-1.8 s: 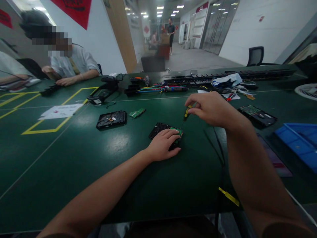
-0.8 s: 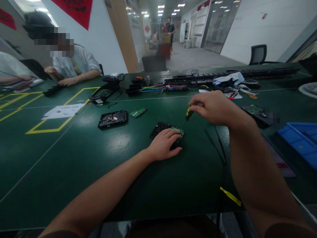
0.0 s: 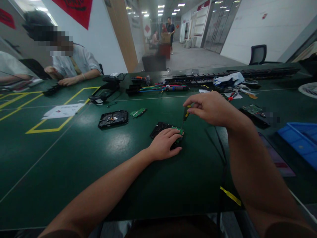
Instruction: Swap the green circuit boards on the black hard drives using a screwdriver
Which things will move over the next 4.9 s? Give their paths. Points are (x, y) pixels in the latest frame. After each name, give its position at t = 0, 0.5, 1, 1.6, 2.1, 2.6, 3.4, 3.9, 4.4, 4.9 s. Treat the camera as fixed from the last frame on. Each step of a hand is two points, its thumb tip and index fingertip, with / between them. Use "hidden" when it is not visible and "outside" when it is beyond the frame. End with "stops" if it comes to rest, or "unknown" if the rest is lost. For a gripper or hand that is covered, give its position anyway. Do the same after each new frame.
right hand: (187, 110)/(183, 109) (187, 106)/(184, 106) (189, 106)/(184, 106) (186, 106)/(186, 106) (186, 108)/(188, 107) (188, 107)/(186, 106) (185, 106)/(189, 107) (190, 106)/(183, 105) (184, 107)/(191, 107) (183, 106)/(193, 107)

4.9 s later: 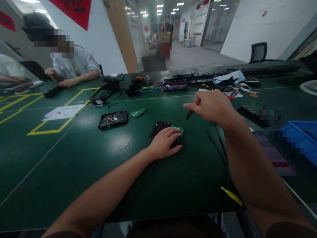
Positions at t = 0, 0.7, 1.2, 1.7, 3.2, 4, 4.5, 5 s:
right hand: (183, 105)/(193, 106) (185, 105)/(191, 105) (184, 105)/(186, 106) (184, 107)/(184, 110) (184, 115)/(182, 110) (185, 117)/(180, 113) (183, 115)/(187, 114) (185, 114)/(186, 112)

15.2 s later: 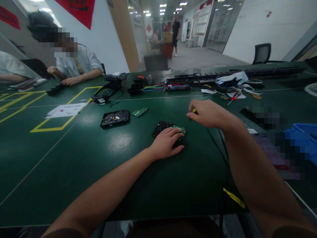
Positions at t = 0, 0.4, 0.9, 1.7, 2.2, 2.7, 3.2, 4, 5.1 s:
right hand: (188, 115)/(190, 113) (187, 115)/(187, 111) (188, 117)/(184, 112) (191, 117)/(186, 113) (188, 115)/(188, 111) (189, 118)/(183, 115) (189, 116)/(186, 112) (188, 118)/(185, 115) (191, 118)/(183, 113)

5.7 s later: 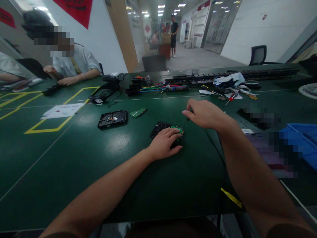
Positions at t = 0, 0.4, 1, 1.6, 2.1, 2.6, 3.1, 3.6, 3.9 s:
right hand: (183, 113)/(187, 111) (187, 118)/(181, 114) (185, 115)/(186, 113) (186, 115)/(189, 114) (189, 117)/(184, 114) (185, 118)/(182, 116) (183, 113)/(187, 113) (184, 117)/(183, 111) (185, 117)/(182, 113)

